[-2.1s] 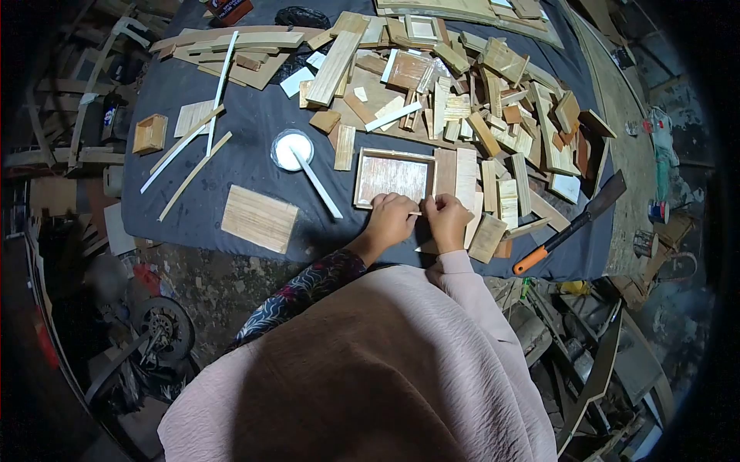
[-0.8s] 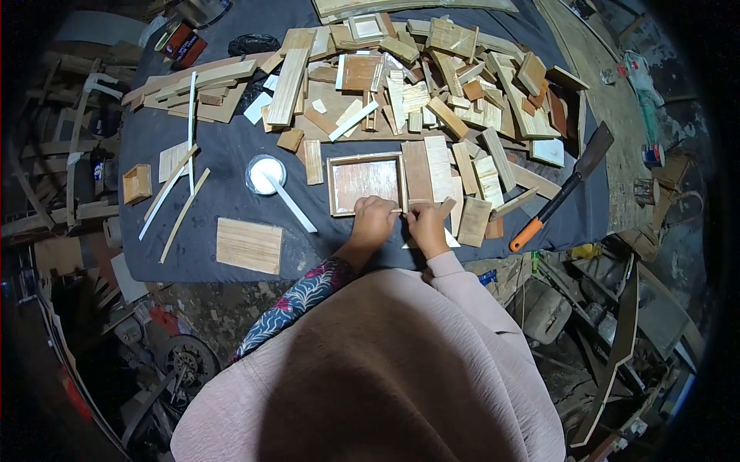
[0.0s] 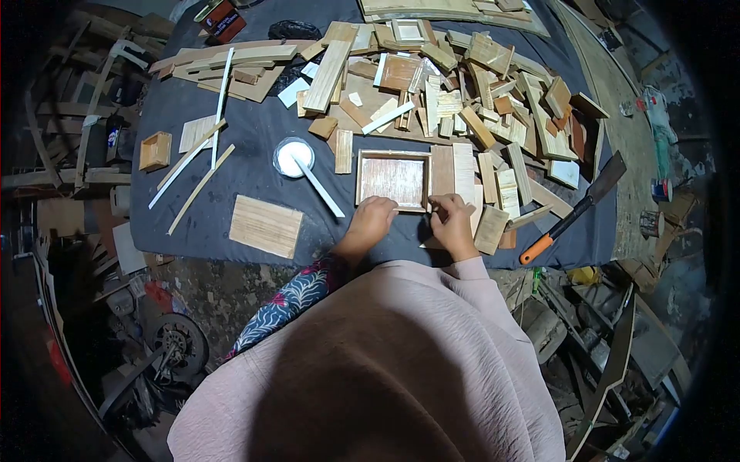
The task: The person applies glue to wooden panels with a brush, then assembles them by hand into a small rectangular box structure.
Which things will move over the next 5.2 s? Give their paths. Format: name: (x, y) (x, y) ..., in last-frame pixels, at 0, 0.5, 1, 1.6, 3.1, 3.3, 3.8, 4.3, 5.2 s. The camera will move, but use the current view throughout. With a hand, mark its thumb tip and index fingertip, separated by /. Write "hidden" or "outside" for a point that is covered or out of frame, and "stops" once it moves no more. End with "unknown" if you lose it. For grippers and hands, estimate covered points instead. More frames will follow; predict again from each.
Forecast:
left hand: (395, 212)/(394, 207) (394, 209)/(393, 203) (360, 215)/(350, 201) (363, 210)/(356, 199) stops
right hand: (436, 216)/(433, 201) (419, 214)/(421, 203) (398, 210)/(397, 204) (394, 208)/(394, 209) (428, 216)/(433, 212) (428, 214)/(433, 213) (427, 214)/(433, 215) (430, 213)/(433, 214) (443, 168)/(445, 158)

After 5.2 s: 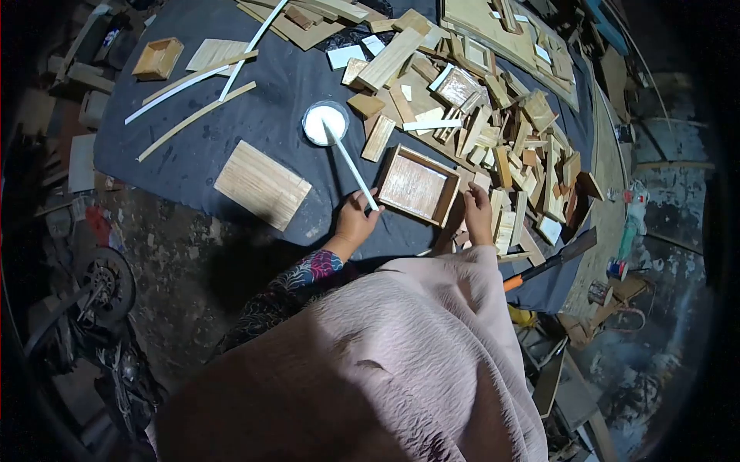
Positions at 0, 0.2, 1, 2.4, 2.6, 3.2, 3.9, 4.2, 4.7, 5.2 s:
long pale wooden slat: (481, 182) (481, 182) (481, 182) (481, 182) (481, 182) (481, 182) (481, 182) (483, 199) (509, 210) (509, 210)
left hand: (380, 208)/(372, 190) (380, 206)/(372, 190) (377, 205)/(371, 191) (368, 248)/(369, 240) (368, 243)/(371, 235) (494, 454)/(503, 456) (410, 295)/(418, 290) (351, 257)/(349, 251) (352, 246)/(349, 238) (359, 241)/(356, 234)
right hand: (468, 193)/(471, 184) (469, 186)/(466, 168) (466, 176)/(460, 167) (486, 191)/(483, 191) (460, 279)/(460, 277) (428, 279)/(434, 277) (477, 228)/(483, 229) (472, 215)/(490, 213) (466, 213)/(472, 213) (491, 258)/(515, 256)

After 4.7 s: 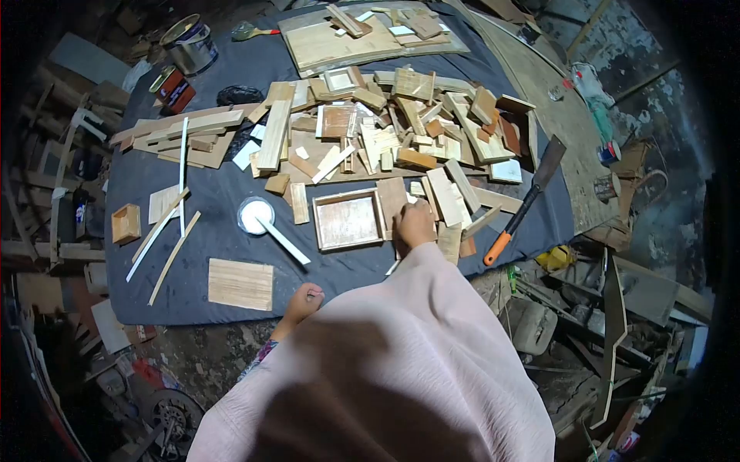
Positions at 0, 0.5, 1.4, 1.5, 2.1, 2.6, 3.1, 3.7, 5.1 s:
brown rectangular plywood panel: (515, 104) (515, 104) (515, 104) (515, 104) (515, 104) (515, 104) (515, 104) (525, 108) (339, 291)
small reddish-brown wood panel: (510, 135) (510, 135) (510, 135) (510, 135) (516, 136) (524, 141) (499, 140) stops
left hand: (322, 295)/(319, 291) (328, 289)/(324, 285) (338, 281)/(334, 278) (341, 281)/(337, 279) (344, 278)/(342, 276) (348, 275)/(346, 273) (355, 267)/(353, 266) (350, 275)/(348, 275) (299, 289)/(303, 289)
right hand: (401, 215)/(408, 211) (451, 237)/(471, 220) (501, 173)/(499, 177) (504, 171)/(501, 177) (510, 151)/(522, 153) (533, 152)/(533, 153) (499, 133)/(505, 140) (539, 125)/(534, 123) (364, 294)/(354, 288)

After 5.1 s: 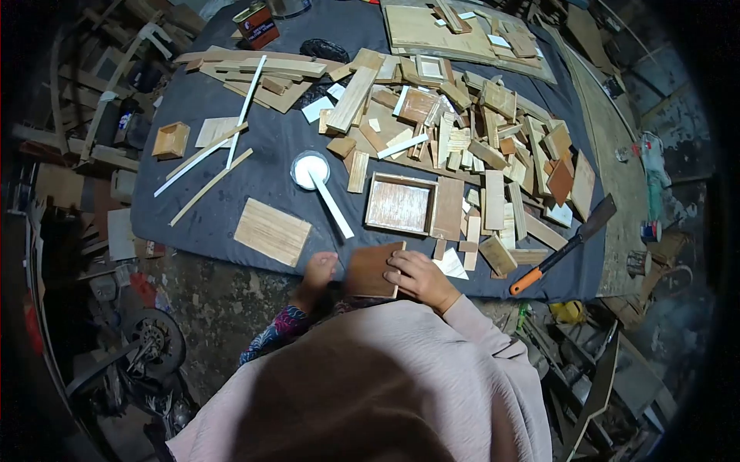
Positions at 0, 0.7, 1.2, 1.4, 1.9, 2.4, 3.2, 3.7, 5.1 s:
brown rectangular plywood panel: (373, 270) (362, 263) (357, 254) (365, 254) stops
long pale wooden slat: (495, 200) (495, 200) (495, 200) (495, 200) (494, 193) (466, 216) (468, 215) (473, 223) (436, 216)
left hand: (330, 255)/(334, 257) (330, 260)/(329, 259) (331, 257)/(327, 242) (331, 260)/(324, 242) (331, 260)/(328, 251) (321, 269)/(321, 262) (324, 257)/(325, 253) (323, 260)/(323, 256) (363, 259)/(362, 256)
right hand: (399, 282)/(392, 273) (395, 270)/(392, 255) (397, 262)/(403, 252) (464, 250)/(464, 249) (485, 218)/(504, 204) (469, 233)/(466, 232) (451, 237)/(457, 221) (463, 256)/(473, 253) (447, 236)/(449, 237)

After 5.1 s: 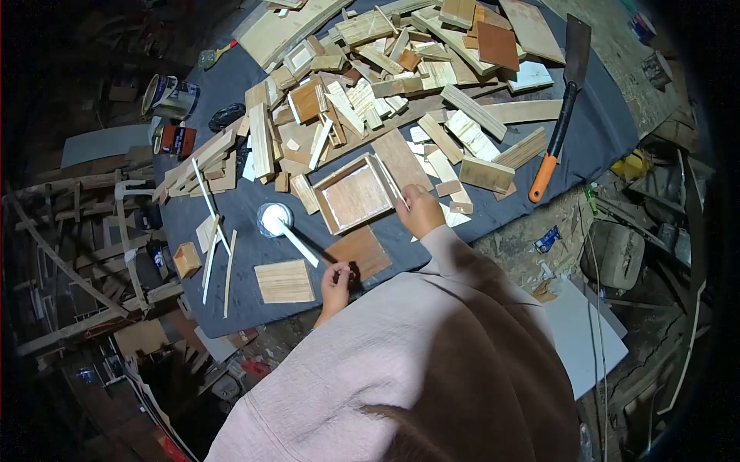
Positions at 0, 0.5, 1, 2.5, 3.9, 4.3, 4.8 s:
long pale wooden slat: (390, 182) (391, 186) (396, 182) (325, 267) (317, 246) stops
left hand: (346, 267)/(347, 265) (347, 272)/(348, 269) (367, 255)/(367, 252) (328, 254)/(332, 248) (326, 240)/(327, 228) (326, 240)/(326, 228) (319, 240)/(325, 231)
right hand: (402, 199)/(406, 197) (406, 197)/(409, 197) (410, 214)/(416, 208) (348, 287)/(355, 283) (326, 245)/(334, 241) stops

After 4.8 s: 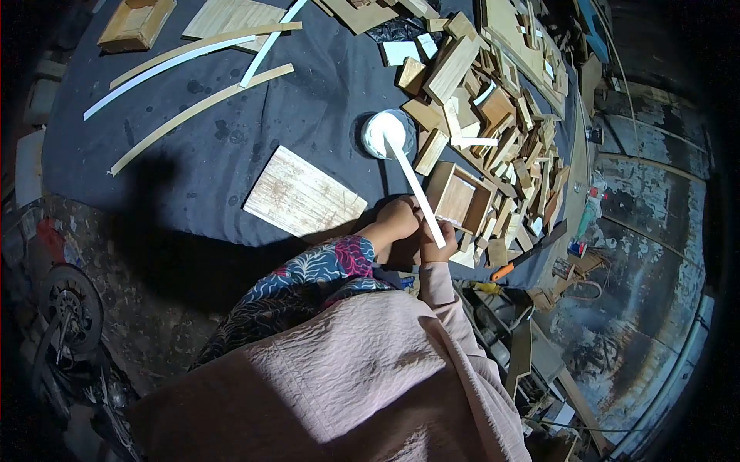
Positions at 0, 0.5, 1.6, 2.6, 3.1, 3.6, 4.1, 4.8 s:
long pale wooden slat: (419, 215) (422, 215) (432, 188) (437, 191) (434, 189) (433, 189) (436, 188) (484, 267)
left hand: (423, 210)/(421, 203) (420, 213)/(423, 198) (416, 211)/(419, 198) (429, 213)/(424, 201) (424, 211)/(422, 197) (425, 211)/(420, 199) (431, 217)/(424, 194) (430, 273)/(428, 266)
right hand: (427, 222)/(433, 227) (427, 225)/(433, 225) (436, 239)/(437, 235) (485, 238)/(479, 241) (464, 242)/(459, 244) (439, 228)/(441, 233) (483, 226)/(480, 227) (481, 285)/(477, 285)

